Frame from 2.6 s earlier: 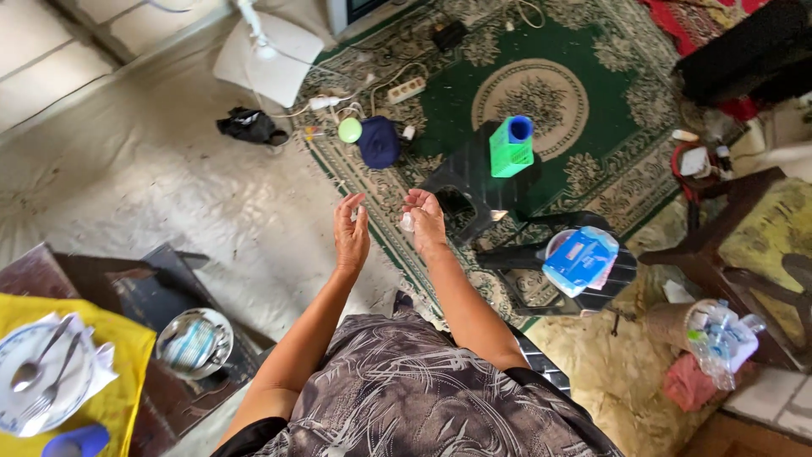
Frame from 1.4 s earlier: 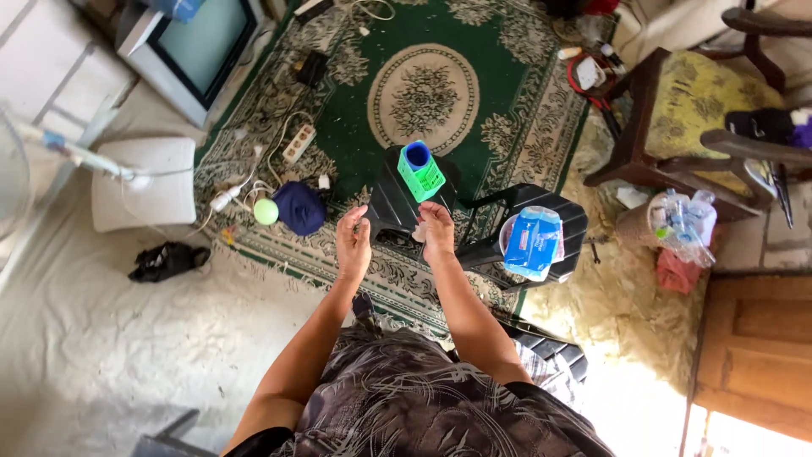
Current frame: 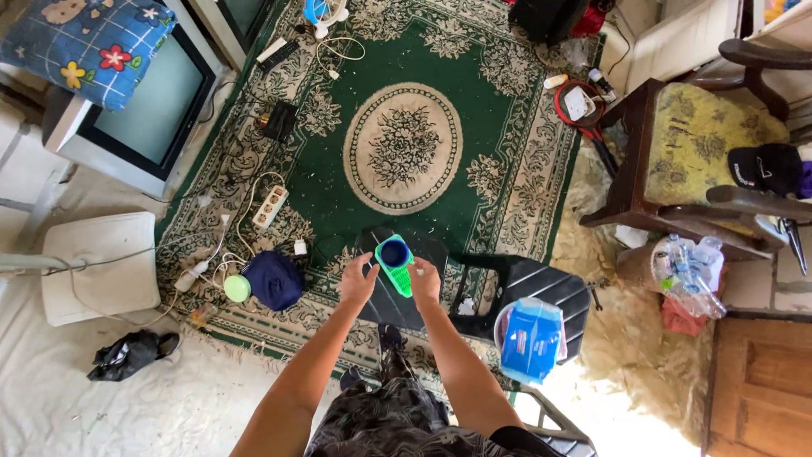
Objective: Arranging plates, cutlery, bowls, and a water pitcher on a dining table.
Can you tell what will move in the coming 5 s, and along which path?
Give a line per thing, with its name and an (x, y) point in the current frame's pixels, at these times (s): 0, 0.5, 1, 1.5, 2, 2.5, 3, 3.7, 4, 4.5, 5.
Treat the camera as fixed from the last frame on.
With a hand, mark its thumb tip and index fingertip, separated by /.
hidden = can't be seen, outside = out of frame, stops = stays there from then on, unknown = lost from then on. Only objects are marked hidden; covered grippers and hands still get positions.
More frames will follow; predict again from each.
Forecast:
blue plastic cup: (395, 254) (391, 252) (393, 256) (397, 257) (330, 303) (234, 368) outside outside outside outside outside
crumpled white tissue: hidden hidden (412, 265) (423, 262) (380, 282) (290, 323) (212, 369) outside outside outside outside
left hand: (378, 265)/(370, 252) (384, 260)/(375, 254) (382, 259)/(379, 256) (388, 261)/(382, 255) (319, 307)/(316, 290) (214, 380)/(213, 360) outside outside outside outside outside
right hand: (408, 264)/(415, 258) (401, 257)/(407, 258) (406, 261)/(408, 256) (417, 260)/(419, 253) (353, 288)/(354, 288) (260, 321)/(253, 315) (188, 405)/(161, 396) outside outside outside outside

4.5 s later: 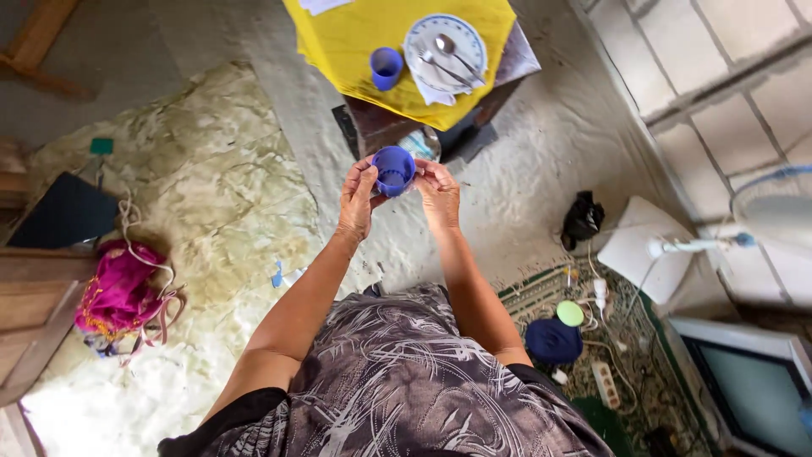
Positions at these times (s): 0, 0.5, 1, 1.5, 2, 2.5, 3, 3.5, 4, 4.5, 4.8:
blue plastic cup: (392, 170) (352, 130) (337, 53) (330, 19) (340, 2) outside outside outside outside outside outside
crumpled white tissue: (466, 180) (412, 127) (361, 76) (355, 56) (356, 46) (364, 43) stops
left hand: (372, 169)/(375, 161) (332, 131)/(335, 124) (318, 49)/(319, 47) (312, 5)/(314, 9) outside outside outside outside outside outside outside
right hand: (412, 176)/(415, 161) (374, 134)/(373, 122) (359, 66)/(356, 54) (356, 43)/(353, 34) (355, 18)/(357, 17) outside outside outside outside outside outside

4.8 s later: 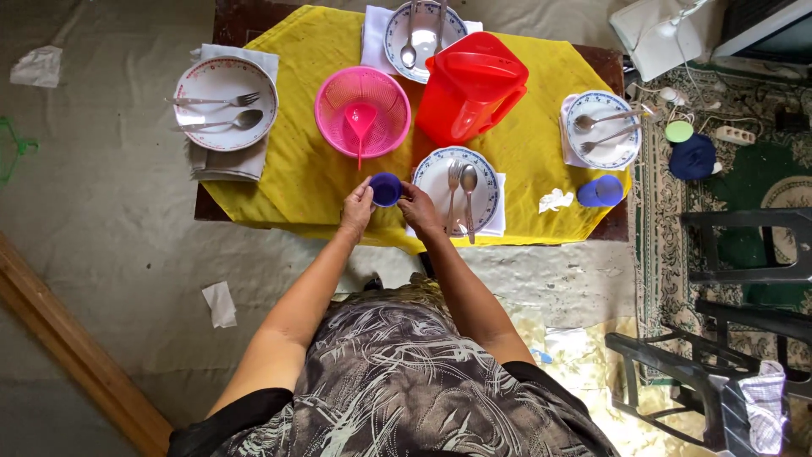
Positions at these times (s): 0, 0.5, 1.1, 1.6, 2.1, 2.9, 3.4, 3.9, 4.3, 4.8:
left hand: (371, 186)/(373, 176) (372, 185)/(369, 176) (376, 190)/(377, 180) (429, 194)/(435, 187) (513, 220)/(518, 215) (667, 287)/(669, 283) (715, 293)/(713, 290) (799, 258)/(797, 256) outside outside
right hand: (396, 201)/(393, 183) (397, 199)/(400, 181) (430, 198)/(433, 184) (489, 210)/(489, 200) (567, 250)/(571, 243) (710, 334)/(714, 328) (734, 344)/(738, 340) (809, 311)/outside outside outside

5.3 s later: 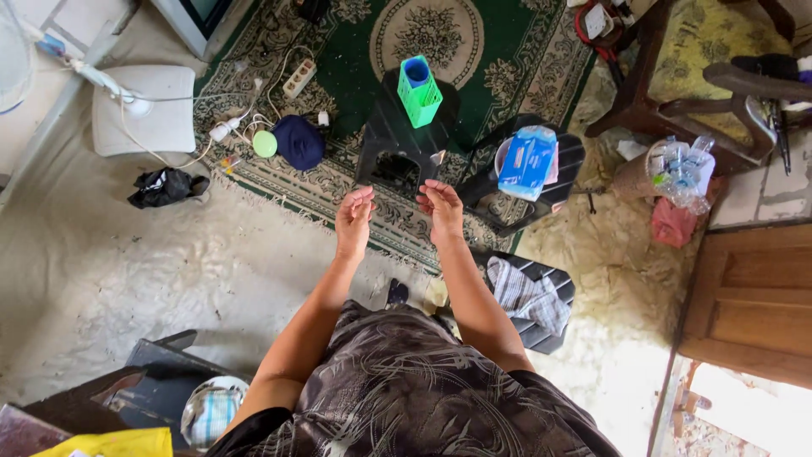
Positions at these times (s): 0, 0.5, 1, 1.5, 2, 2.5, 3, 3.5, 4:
blue plastic cup: (416, 71) (416, 71) (416, 71) (416, 71) (416, 71) (415, 71) (415, 76) (417, 68) (419, 51)
left hand: (368, 201)/(369, 190) (375, 140)/(376, 134) (373, 79)/(374, 75) (381, 69)/(382, 65) (397, 82)/(394, 76) (402, 79)/(399, 69) (405, 78)/(402, 71) (406, 69)/(404, 63) (408, 53)/(406, 46)
right hand: (429, 187)/(428, 183) (434, 136)/(433, 133) (428, 87)/(427, 88) (432, 89)/(432, 90) (425, 92)/(428, 95) (421, 83)/(429, 83) (425, 91)/(429, 88) (426, 83)/(432, 80) (430, 63)/(436, 59)

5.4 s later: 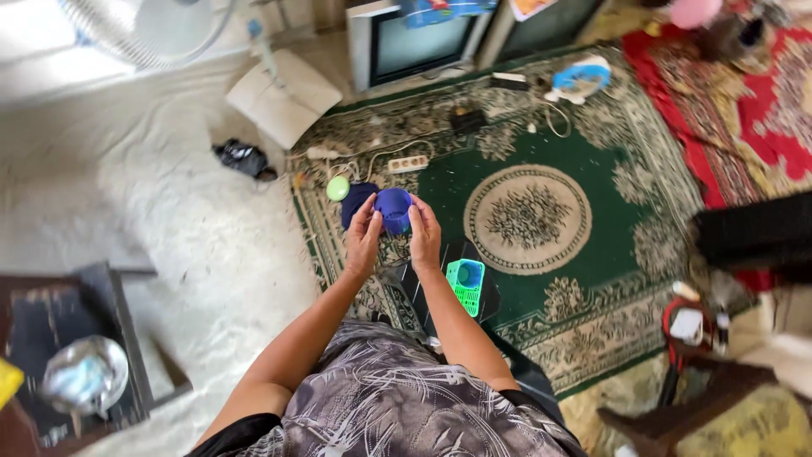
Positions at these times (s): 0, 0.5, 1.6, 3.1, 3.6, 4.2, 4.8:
blue plastic cup: (393, 209) (327, 209) (57, 321) outside outside outside outside
left hand: (378, 214)/(374, 196) (317, 219)/(310, 205) (75, 331)/(62, 324) outside outside outside outside
right hand: (414, 207)/(409, 195) (351, 196)/(342, 189) (90, 286)/(80, 285) outside outside outside outside

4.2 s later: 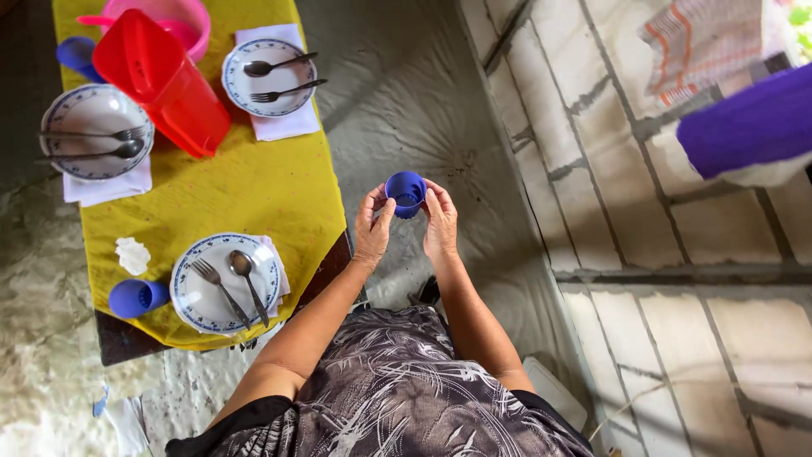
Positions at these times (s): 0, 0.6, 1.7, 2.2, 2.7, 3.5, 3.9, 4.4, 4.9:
blue plastic cup: (406, 193) (411, 118) (313, 105) (277, 115) (284, 121) (292, 136) (292, 135) (294, 138) (300, 130)
left hand: (392, 201)/(387, 187) (400, 136)/(388, 126) (314, 128)/(299, 126) (284, 136)/(265, 139) (294, 138)/(277, 147) (305, 150)/(290, 158) (307, 148)/(290, 158) (307, 152)/(290, 165) (316, 161)/(299, 177)
right hand: (430, 190)/(423, 181) (429, 109)/(418, 106) (324, 91)/(314, 93) (281, 98)/(269, 102) (274, 109)/(269, 117) (282, 130)/(277, 137) (281, 132)/(275, 140) (281, 130)/(277, 131) (279, 116)/(275, 118)

